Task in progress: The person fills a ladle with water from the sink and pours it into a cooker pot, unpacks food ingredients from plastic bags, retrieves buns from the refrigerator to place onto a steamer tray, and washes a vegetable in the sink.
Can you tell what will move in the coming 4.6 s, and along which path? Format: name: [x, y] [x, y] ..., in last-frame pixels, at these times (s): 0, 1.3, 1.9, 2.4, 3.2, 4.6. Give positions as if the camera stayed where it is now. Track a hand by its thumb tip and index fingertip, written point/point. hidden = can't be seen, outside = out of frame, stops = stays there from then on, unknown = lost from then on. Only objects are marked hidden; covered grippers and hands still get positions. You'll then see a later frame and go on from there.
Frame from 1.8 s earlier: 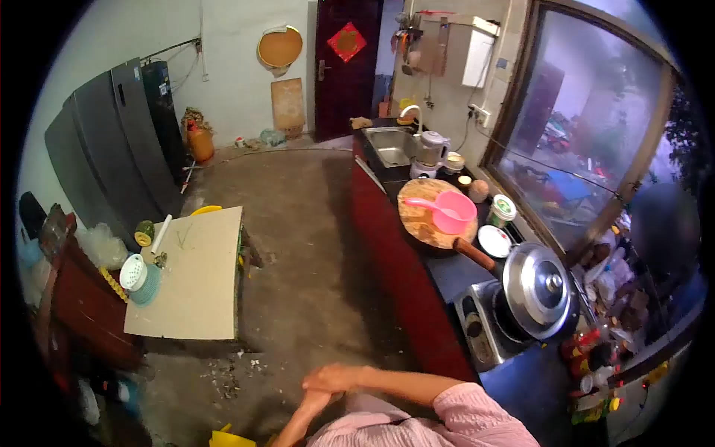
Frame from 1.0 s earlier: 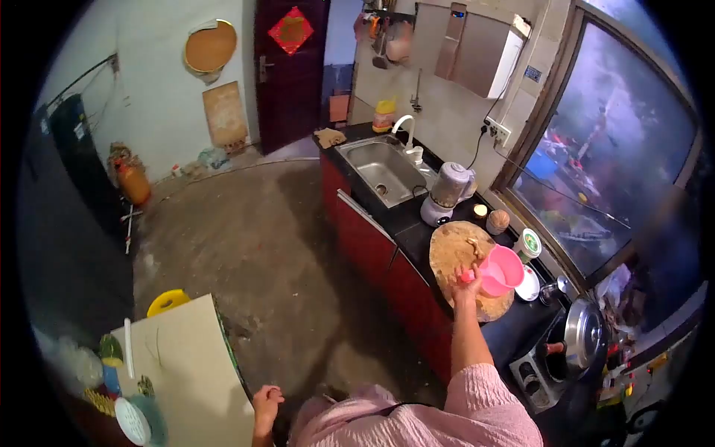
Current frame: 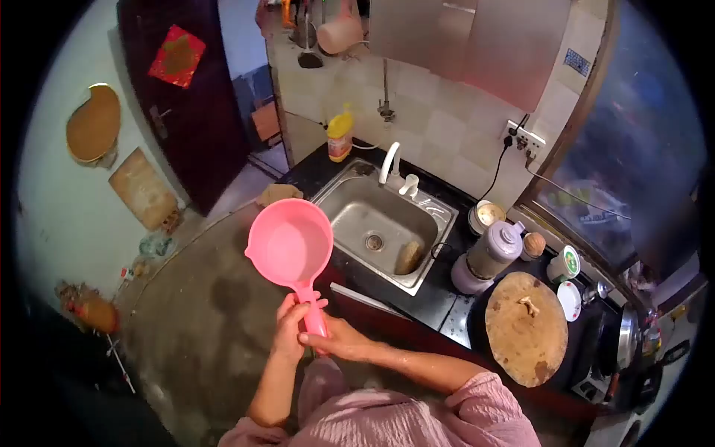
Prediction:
pink plastic ladle: [292, 248] [319, 157] [325, 160] [328, 162] [353, 181] [369, 201]
left hand: [305, 303]/[309, 291] [308, 206]/[308, 203] [314, 207]/[314, 205] [316, 211]/[317, 210] [342, 220]/[346, 224] [363, 227]/[365, 232]
right hand: [303, 337]/[308, 332] [367, 248]/[378, 233] [379, 231]/[381, 230] [366, 244]/[376, 232] [417, 196]/[407, 195] [367, 226]/[357, 232]

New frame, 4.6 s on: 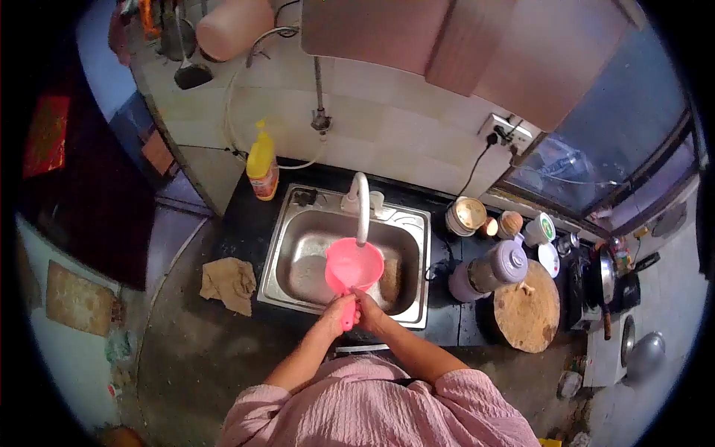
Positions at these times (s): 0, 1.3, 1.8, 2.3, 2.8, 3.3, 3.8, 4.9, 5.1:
pink plastic ladle: [354, 269] [345, 282] stops
left hand: [353, 294]/[356, 297] [344, 314]/[345, 310] stops
right hand: [354, 288]/[347, 299] [342, 308]/[333, 313] [344, 310]/[334, 314] [345, 310]/[335, 314] [346, 310]/[336, 314] stops

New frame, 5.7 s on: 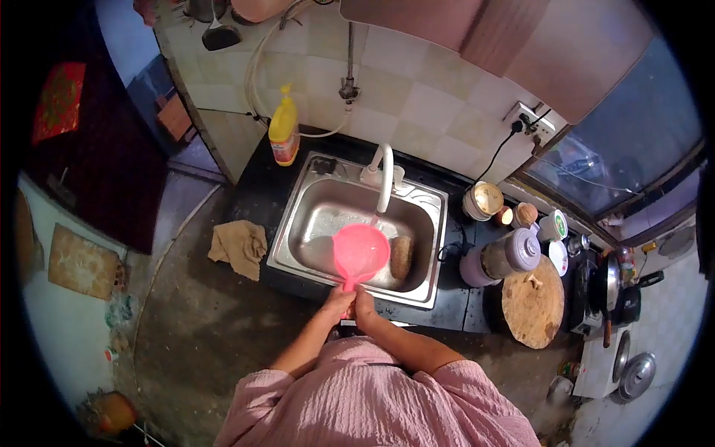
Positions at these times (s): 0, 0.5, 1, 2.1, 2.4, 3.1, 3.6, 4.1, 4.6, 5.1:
pink plastic ladle: [360, 254] [359, 247] [367, 247] [371, 250] [384, 266] [518, 377] [562, 413] [588, 392] [622, 366] [643, 347]
left hand: [358, 290]/[358, 289] [363, 292]/[357, 293] [370, 295]/[363, 293] [370, 303]/[362, 298] [365, 326]/[358, 315] [477, 405]/[479, 395] [539, 425]/[540, 420] [585, 398]/[583, 395] [613, 378]/[613, 377] [635, 357]/[636, 356]
right hand: [355, 285]/[346, 293] [413, 264]/[406, 276] [401, 219]/[404, 207] [405, 231]/[405, 215] [420, 294]/[415, 296] [453, 384]/[449, 380] [521, 409]/[520, 404] [567, 388]/[565, 386] [613, 371]/[610, 368] [635, 355]/[636, 349]

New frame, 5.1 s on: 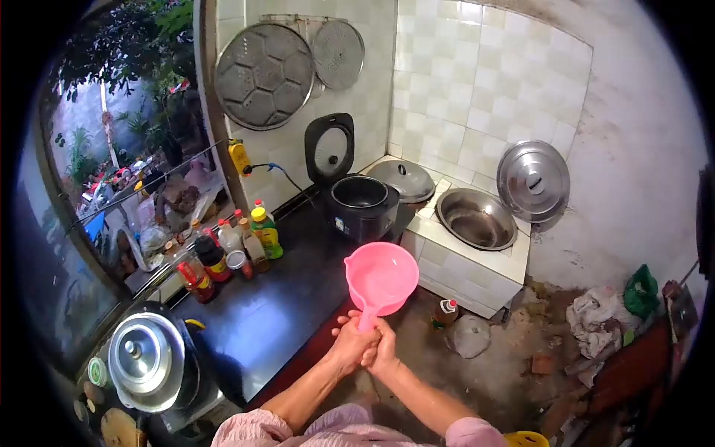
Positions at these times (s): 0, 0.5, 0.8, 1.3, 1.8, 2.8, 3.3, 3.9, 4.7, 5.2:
pink plastic ladle: [381, 280] [386, 179] [384, 166] [389, 161] [389, 162] [390, 156] [329, 197] [286, 274] hidden hidden
left hand: [379, 332]/[375, 330] [392, 204]/[389, 209] [390, 183]/[389, 188] [394, 178]/[394, 180] [392, 183]/[393, 184] [398, 184]/[402, 182] [371, 223]/[356, 222] [362, 368]/[362, 368] [429, 398]/[426, 389] [542, 442]/[533, 443]
right hand: [379, 322]/[357, 316] [394, 203]/[376, 204] [387, 189]/[381, 188] [394, 177]/[390, 183] [393, 180]/[392, 184] [395, 180]/[392, 183] [362, 223]/[352, 225] [298, 283]/[297, 295] [428, 409]/[438, 403] outside/[530, 442]

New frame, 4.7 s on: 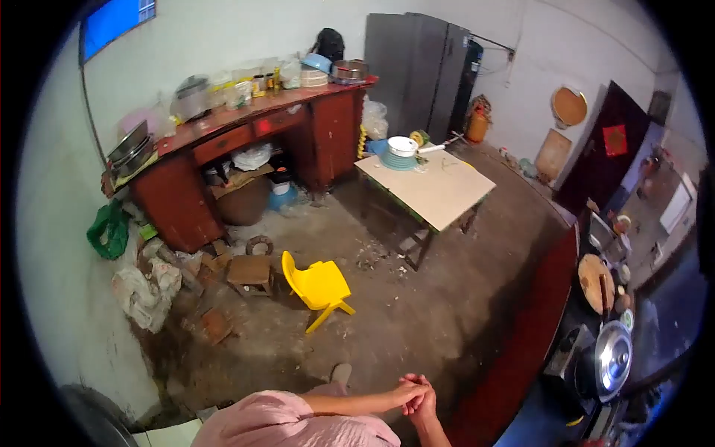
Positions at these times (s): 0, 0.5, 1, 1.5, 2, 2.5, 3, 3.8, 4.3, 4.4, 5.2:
clear plastic bag with green contents: [237, 95] [237, 95] [237, 95] [237, 95] [237, 95] [237, 95] [237, 95] [226, 103] [217, 118] stops
white tub lid with green label: hidden hidden hidden [241, 83] [241, 83] [241, 83] [241, 83] [239, 84] [251, 87] [257, 88] [280, 83]
white plastic tub: hidden hidden [244, 90] [244, 90] [244, 90] [244, 90] [244, 90] [244, 90] [245, 90] [245, 92] [299, 80]
clear plastic bag with pale food: hidden hidden hidden hidden hidden hidden hidden hidden [245, 88] [245, 89] [301, 80]
left hand: [425, 389]/[424, 399] [349, 275]/[352, 282] [392, 212]/[391, 219] [365, 186]/[364, 189] [311, 131]/[311, 136] [282, 92]/[282, 96] [252, 96]/[252, 94] [232, 96]/[230, 94] [238, 90]/[236, 94] [239, 90]/[238, 95] [292, 76]/[293, 78]
right hand: [424, 379]/[408, 381] [347, 280]/[339, 283] [385, 223]/[381, 229] [358, 190]/[358, 191] [304, 136]/[306, 137] [282, 93]/[279, 96] [265, 93]/[264, 93] [245, 85]/[245, 87] [257, 84]/[259, 84] [262, 86]/[264, 86] [304, 82]/[313, 75]

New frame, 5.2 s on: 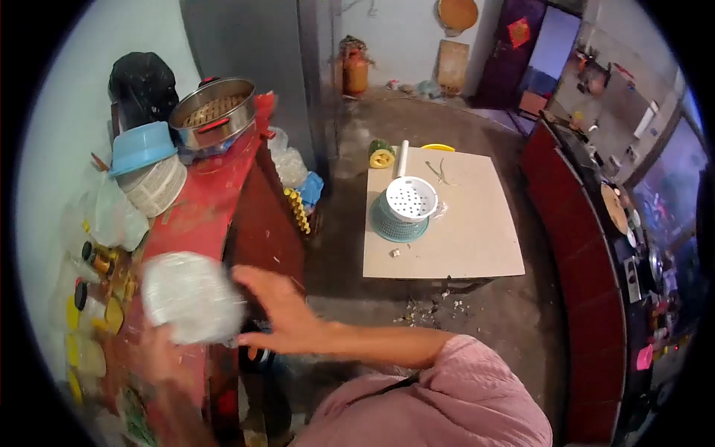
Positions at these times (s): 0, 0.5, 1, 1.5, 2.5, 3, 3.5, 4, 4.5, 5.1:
white tub lid with green label: [163, 355] [212, 336] hidden hidden hidden hidden hidden hidden hidden hidden
white plastic tub: [190, 302] [433, 264] [479, 257] [520, 256] [588, 240] [567, 227] [548, 230] [591, 254] [633, 318] [646, 319]
clear plastic bag with pale food: [192, 293] [453, 256] [508, 253] [534, 259] [602, 246] [588, 210] [575, 225] [606, 257] [647, 323] [662, 319]
left hand: [165, 320]/[161, 301] [419, 272]/[411, 269] [468, 256]/[462, 252] [513, 257]/[509, 250] [584, 240]/[581, 236] [563, 229]/[559, 227] [545, 234]/[542, 233] [588, 249]/[587, 245] [631, 310]/[631, 308] [644, 316]/[643, 313]
right hand: [243, 332]/[241, 278] [473, 256]/[476, 251] [508, 255]/[507, 248] [537, 263]/[540, 249] [608, 241]/[607, 245] [587, 202]/[582, 203] [572, 228]/[564, 214] [606, 255]/[603, 253] [645, 322]/[644, 319] [661, 324]/[660, 323]

